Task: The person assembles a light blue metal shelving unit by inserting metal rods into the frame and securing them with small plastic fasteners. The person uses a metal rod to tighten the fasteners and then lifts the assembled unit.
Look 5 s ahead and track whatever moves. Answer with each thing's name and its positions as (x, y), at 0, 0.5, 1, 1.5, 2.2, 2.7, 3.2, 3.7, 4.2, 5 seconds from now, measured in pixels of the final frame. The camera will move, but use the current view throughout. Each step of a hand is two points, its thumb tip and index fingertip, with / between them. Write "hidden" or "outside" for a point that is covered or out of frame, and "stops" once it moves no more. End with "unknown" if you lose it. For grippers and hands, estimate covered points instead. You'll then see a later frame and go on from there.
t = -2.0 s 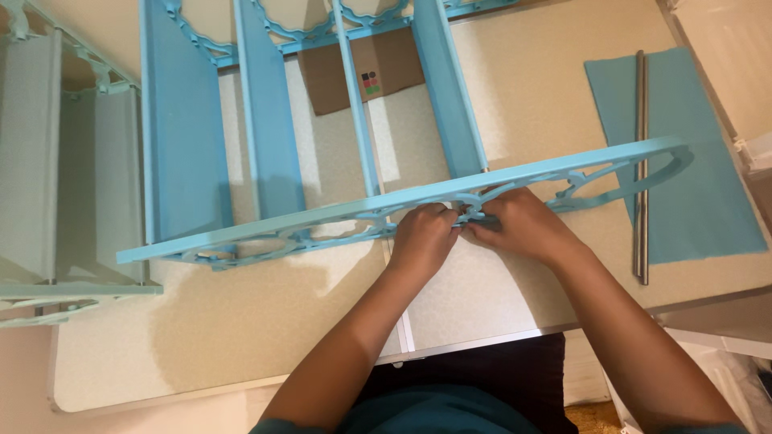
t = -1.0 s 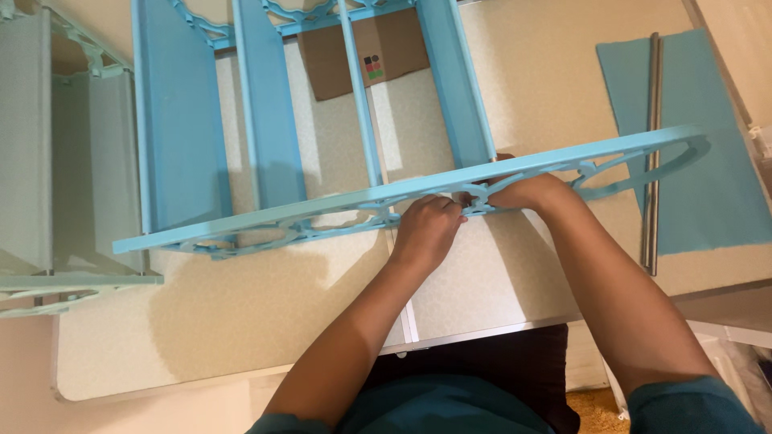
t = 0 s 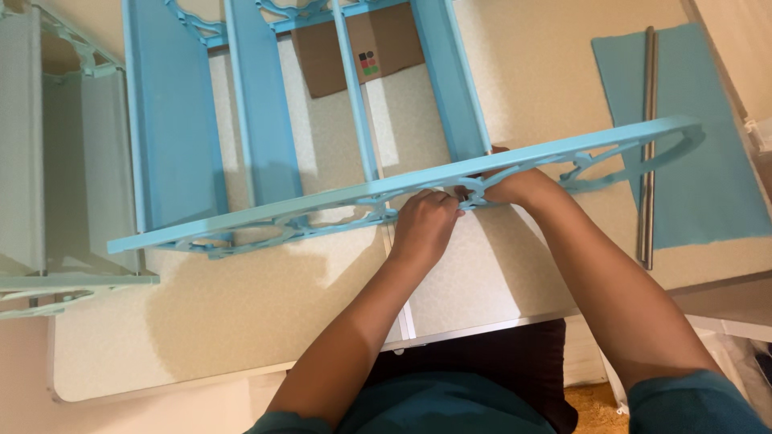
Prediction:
light blue shelving rack: (361, 124) (361, 122) (357, 115) (359, 117) (361, 118) (361, 116) (359, 116) (355, 108) stops
left hand: (460, 213)/(454, 211) (459, 213)/(456, 195) (459, 209)/(459, 191) (458, 203)/(460, 187) (458, 204)/(457, 185) (458, 202)/(457, 191) (456, 198)/(456, 191) (467, 241)/(475, 219) (458, 182)/(473, 157) (468, 169)/(472, 150)
right hand: (460, 192)/(465, 182) (491, 189)/(485, 176) (468, 212)/(471, 193) (472, 209)/(472, 195) (471, 208)/(472, 185) (469, 205)/(472, 189) (470, 202)/(473, 181) (511, 204)/(526, 193) (499, 171)/(513, 147) (500, 169)/(512, 152)

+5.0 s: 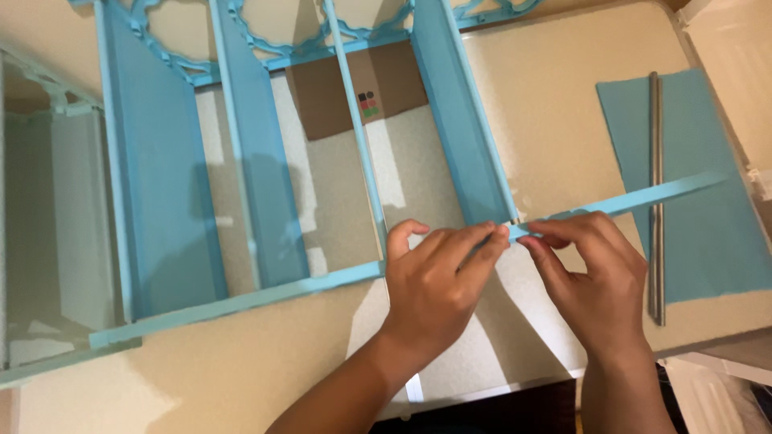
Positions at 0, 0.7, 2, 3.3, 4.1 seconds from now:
left hand: (495, 247)/(501, 228) (479, 296)/(466, 260) (466, 255)/(459, 238) (397, 295)/(391, 277) (398, 275)/(386, 252)
right hand: (524, 238)/(540, 222) (500, 275)/(538, 241) (481, 254)/(490, 236) (518, 170)/(486, 164) (516, 170)/(482, 193)

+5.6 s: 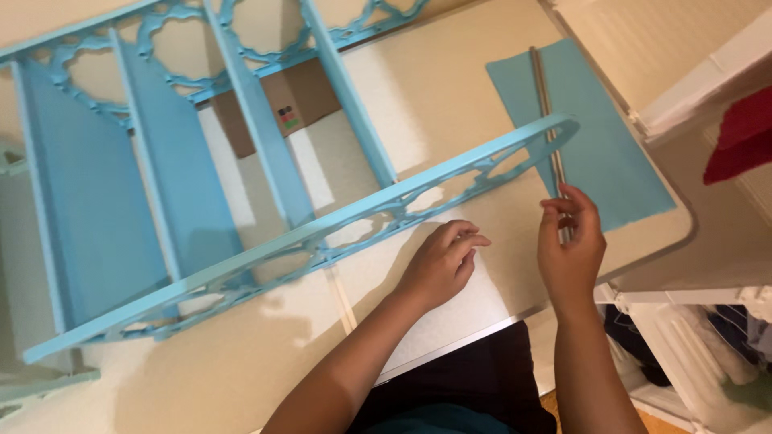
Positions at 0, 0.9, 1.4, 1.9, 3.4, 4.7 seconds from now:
light blue fabric shelf sheet: (579, 139) (579, 139) (579, 139) (579, 139) (615, 125) (593, 97)
metal rod: (554, 145) (552, 126) (591, 106) (646, 115) (675, 99) (762, 121)
left hand: (473, 253)/(485, 244) (519, 230)/(528, 215) (520, 229)/(527, 215) (519, 236)/(542, 203) (552, 236)/(556, 211) (578, 209)/(556, 158)
right hand: (551, 210)/(562, 187) (554, 196)/(571, 174) (591, 188)/(598, 174) (629, 191)/(668, 174) (681, 179)/(691, 162) (680, 166)/(674, 160)

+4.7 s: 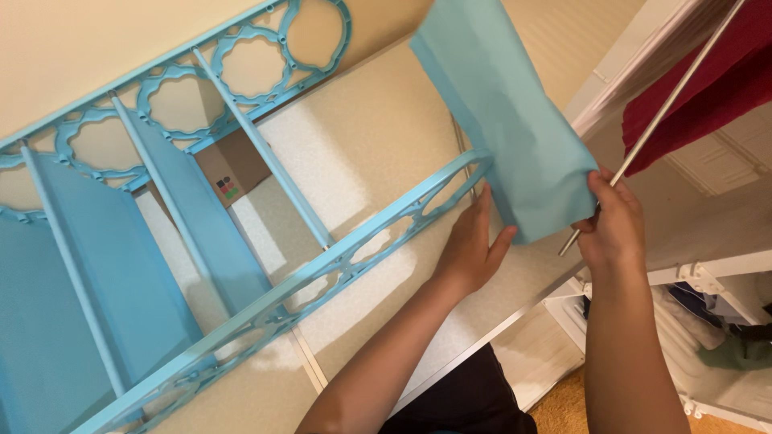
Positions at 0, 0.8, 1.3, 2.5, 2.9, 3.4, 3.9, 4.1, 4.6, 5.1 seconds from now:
light blue fabric shelf sheet: (507, 121) (506, 193) (498, 125) (348, 174) (344, 153) (328, 104) (329, 97) (325, 89) (349, 103) (328, 112)
metal rod: (653, 124) (593, 160) (565, 124) (369, 109) (408, 135) (446, 180) (451, 180) (479, 189) (487, 209) (479, 220)
left hand: (513, 231)/(484, 185) (505, 253)/(487, 198) (522, 272)/(533, 216) (304, 214)/(296, 166) (317, 193)/(289, 138) (297, 135)/(275, 91) (302, 129)/(283, 84) (311, 130)/(309, 93) (366, 155)/(378, 136) (352, 148)/(369, 129)
right hand: (595, 173)/(590, 169) (545, 230)/(536, 228) (533, 236)/(523, 229) (411, 187)/(419, 158) (493, 205)/(492, 188) (525, 225)/(520, 215) (530, 227)/(525, 215) (544, 230)/(539, 218) (523, 236)/(520, 217) (526, 279)/(532, 227)

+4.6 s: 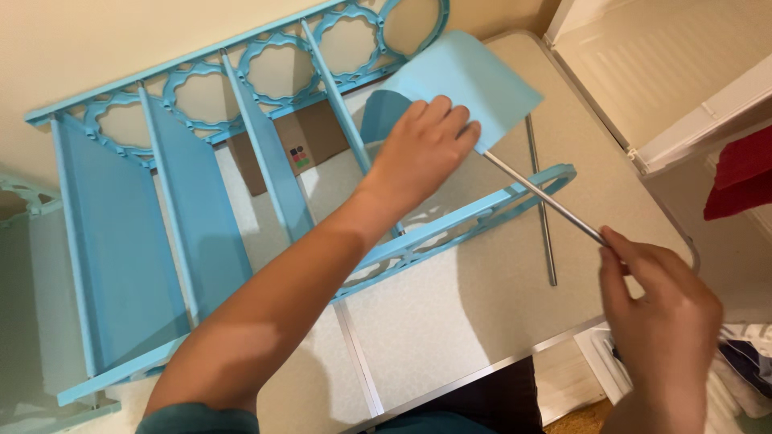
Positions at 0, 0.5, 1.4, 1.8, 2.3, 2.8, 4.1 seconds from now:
light blue fabric shelf sheet: (450, 90) (426, 96) (412, 119) (463, 106) (449, 93) (415, 99) (434, 116)
metal rod: (573, 218) (560, 227) (616, 203) (606, 181) (484, 120) (455, 106) (454, 100)
left hand: (455, 144)/(472, 127) (442, 135)/(463, 119) (482, 146)/(508, 127) (511, 162)/(542, 142) (516, 165)/(540, 143) (505, 172)/(528, 147) (460, 230)/(458, 191)
right hand: (609, 251)/(610, 232) (602, 296)/(618, 244) (686, 255)/(735, 241) (689, 216)/(747, 202) (557, 179)/(581, 139) (532, 170)/(551, 126) (516, 187)/(519, 171)

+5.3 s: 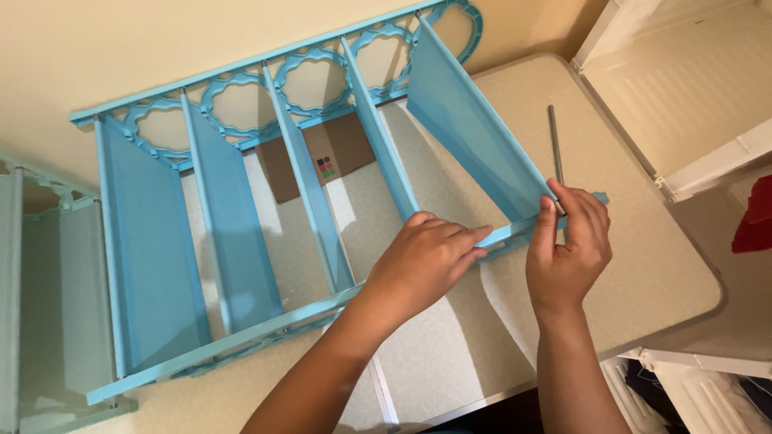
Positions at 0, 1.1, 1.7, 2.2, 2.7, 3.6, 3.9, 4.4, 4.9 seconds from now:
light blue fabric shelf sheet: (473, 130) (473, 121) (468, 112) (472, 120) stops
left hand: (483, 255)/(489, 231) (508, 206)/(520, 187) (517, 192)/(554, 167) (503, 188)/(520, 186) stops
right hand: (548, 200)/(552, 184) (535, 205)/(542, 173) (519, 218)/(550, 178) (523, 244)/(533, 218) (546, 231)/(541, 219) (545, 226)/(546, 225) (539, 241)/(547, 222) stops

